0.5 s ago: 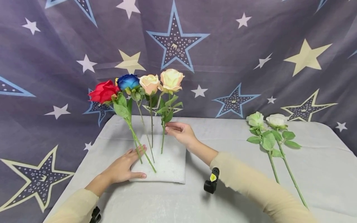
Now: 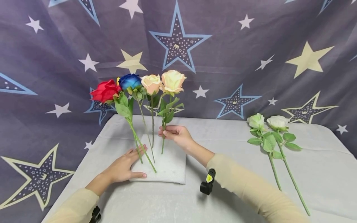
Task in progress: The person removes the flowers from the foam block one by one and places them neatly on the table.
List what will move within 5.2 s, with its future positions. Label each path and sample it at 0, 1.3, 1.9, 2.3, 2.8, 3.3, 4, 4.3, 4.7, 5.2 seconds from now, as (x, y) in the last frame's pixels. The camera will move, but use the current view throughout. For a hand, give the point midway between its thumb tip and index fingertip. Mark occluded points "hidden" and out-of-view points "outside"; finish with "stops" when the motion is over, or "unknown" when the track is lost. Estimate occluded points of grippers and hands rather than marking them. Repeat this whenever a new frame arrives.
large peach rose with leafy green stem: (167, 111) (158, 117) (156, 117) (159, 110) (168, 112) (181, 122) (205, 124) (215, 133) (230, 143) (247, 145)
right hand: (158, 131) (154, 137) (152, 137) (154, 130) (162, 133) (177, 139) (200, 143) (212, 150) (229, 156) (244, 156)

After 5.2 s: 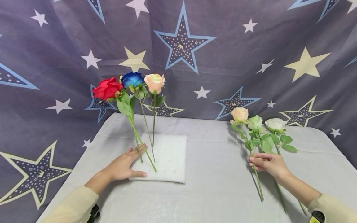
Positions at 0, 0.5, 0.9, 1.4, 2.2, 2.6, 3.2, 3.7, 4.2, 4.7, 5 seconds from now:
large peach rose with leafy green stem: (249, 144) (253, 144) (252, 146) (252, 148) stops
red rose: (128, 117) (128, 117) (128, 117) (128, 117) (128, 117) (128, 117) (128, 117) (128, 117) (129, 118) (134, 116) (138, 116)
right hand: (244, 157) (250, 156) (251, 157) (251, 157) (235, 147) (202, 143) (165, 142) (146, 145) (135, 140) (137, 138) (140, 140)

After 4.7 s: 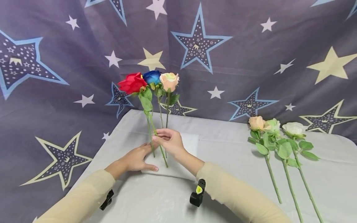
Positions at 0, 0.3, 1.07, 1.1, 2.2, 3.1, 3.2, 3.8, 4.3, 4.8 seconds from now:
red rose: (148, 113) (152, 113) (164, 114) (164, 114) (198, 126) (231, 147) (234, 150) (249, 150) (248, 151) (247, 146)
right hand: (151, 134) (153, 136) (160, 137) (160, 137) (191, 145) (225, 156) (228, 157) (244, 158) (247, 158) (237, 150)

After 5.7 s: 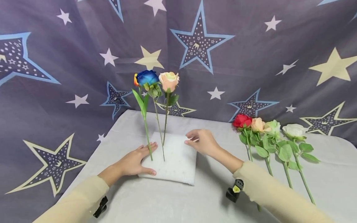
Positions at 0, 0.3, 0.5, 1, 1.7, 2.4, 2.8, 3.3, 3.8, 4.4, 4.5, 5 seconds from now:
small peach rose with dark stem: (167, 108) (167, 108) (167, 108) (165, 110) (170, 117) (180, 104) (193, 116) (213, 132) (232, 142) (237, 156) stops
right hand: (182, 139) (171, 130) (167, 127) (160, 127) (163, 131) (171, 123) (188, 134) (209, 147) (227, 152) (233, 164) (233, 164) (232, 154)

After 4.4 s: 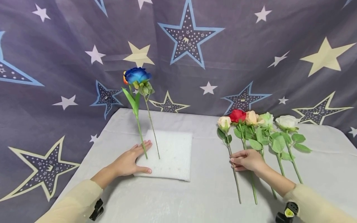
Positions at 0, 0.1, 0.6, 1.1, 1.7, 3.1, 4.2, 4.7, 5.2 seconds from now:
blue rose: (147, 107) (147, 107) (147, 107) (147, 107) (147, 107) (151, 115) (170, 122) (170, 122) (167, 121)
right hand: (227, 159) (227, 159) (226, 149) (201, 141) (166, 128) (148, 135) (160, 137) (160, 137) (159, 133)

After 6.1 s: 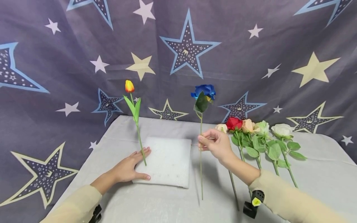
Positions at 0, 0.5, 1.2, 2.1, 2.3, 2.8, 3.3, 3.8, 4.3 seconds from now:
blue rose: (201, 133) (216, 157) (216, 161) stops
yellow-orange tulip: (137, 122) (137, 122) (137, 122) (137, 122) (137, 122) (137, 122) (137, 122) (130, 123) (143, 125)
right hand: (195, 139) (210, 156) (210, 159) (181, 138) (170, 136) (146, 133) (138, 136) (133, 143) (138, 146)

